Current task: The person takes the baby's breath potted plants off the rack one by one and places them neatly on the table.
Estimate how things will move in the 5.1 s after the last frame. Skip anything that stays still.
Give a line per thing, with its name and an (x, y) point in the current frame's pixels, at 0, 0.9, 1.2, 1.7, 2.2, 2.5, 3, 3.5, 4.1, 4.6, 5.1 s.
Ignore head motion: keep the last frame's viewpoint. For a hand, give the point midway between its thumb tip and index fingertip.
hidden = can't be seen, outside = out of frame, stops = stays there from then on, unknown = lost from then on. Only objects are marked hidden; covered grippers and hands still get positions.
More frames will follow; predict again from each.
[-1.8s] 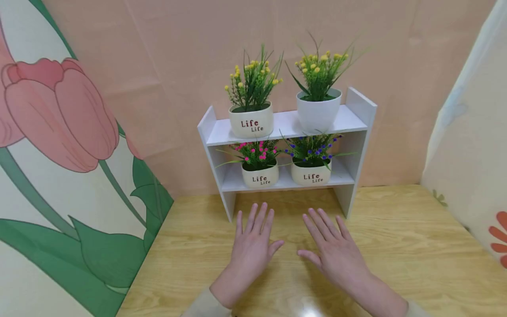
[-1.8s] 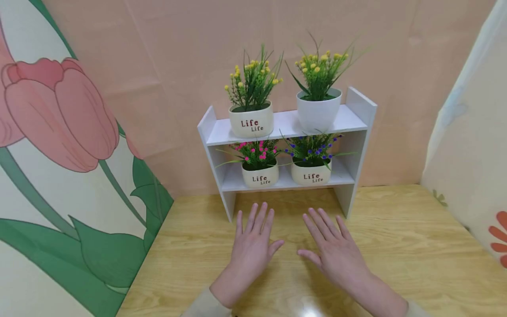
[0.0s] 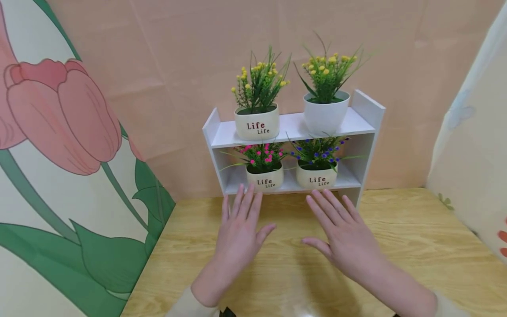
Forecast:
left hand: (277, 207) (264, 183) (256, 173) (249, 155) (251, 148) (250, 148) (248, 150) stops
right hand: (315, 218) (322, 187) (327, 174) (339, 152) (351, 132) (351, 122) (352, 110) (351, 106) (346, 101) (342, 99) (341, 99)

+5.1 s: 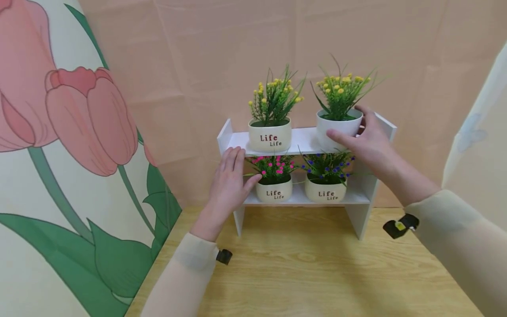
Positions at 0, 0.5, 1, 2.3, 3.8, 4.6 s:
round white pot with yellow flowers: (339, 122) (348, 124) (362, 135) (386, 192) (436, 242) (450, 259)
right hand: (353, 115) (359, 117) (372, 130) (395, 197) (441, 241) (464, 259)

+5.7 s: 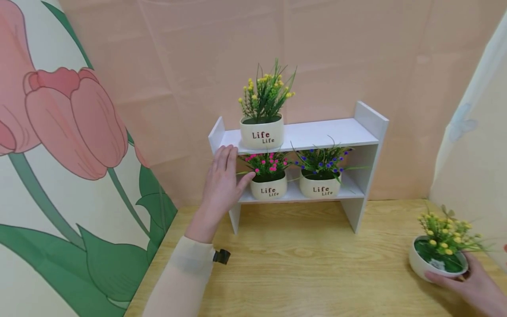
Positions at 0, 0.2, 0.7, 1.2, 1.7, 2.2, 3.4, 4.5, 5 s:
round white pot with yellow flowers: (439, 255) (440, 256) (441, 257) (437, 271) stops
right hand: (450, 257) (452, 257) (452, 245) (475, 240) (483, 231) (477, 214) (413, 178) (338, 145) (311, 129)

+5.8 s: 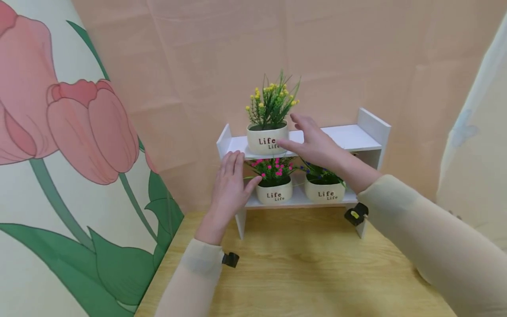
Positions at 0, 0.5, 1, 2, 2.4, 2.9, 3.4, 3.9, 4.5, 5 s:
oval cream 'Life' pot with yellow flowers: (268, 129) (268, 129) (268, 130) (267, 130) (268, 130) (268, 130) (268, 129) (271, 124) (275, 123) (279, 131)
right hand: (294, 126) (283, 126) (283, 128) (281, 128) (281, 128) (279, 130) (279, 130) (282, 125) (288, 123) (291, 131)

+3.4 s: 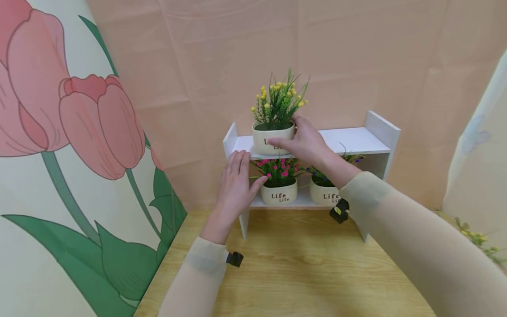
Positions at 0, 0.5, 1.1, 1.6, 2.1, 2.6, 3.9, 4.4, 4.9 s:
oval cream 'Life' pot with yellow flowers: (274, 129) (277, 124) (282, 123) (286, 131) (297, 144) (309, 164) (326, 221) (338, 235) (349, 243)
right hand: (285, 130) (288, 125) (294, 123) (298, 132) (308, 143) (322, 163) (338, 222) (350, 235) (362, 242)

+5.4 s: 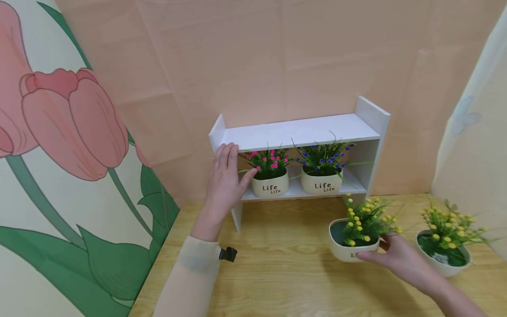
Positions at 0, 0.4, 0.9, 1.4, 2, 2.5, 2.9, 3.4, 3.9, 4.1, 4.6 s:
oval cream 'Life' pot with yellow flowers: (356, 236) (364, 238) (374, 241) (375, 244) (377, 249) stops
right hand: (368, 235) (377, 237) (390, 242) (390, 246) (396, 256) (397, 255) (400, 249) (413, 242) (420, 235) (418, 232) (414, 218)

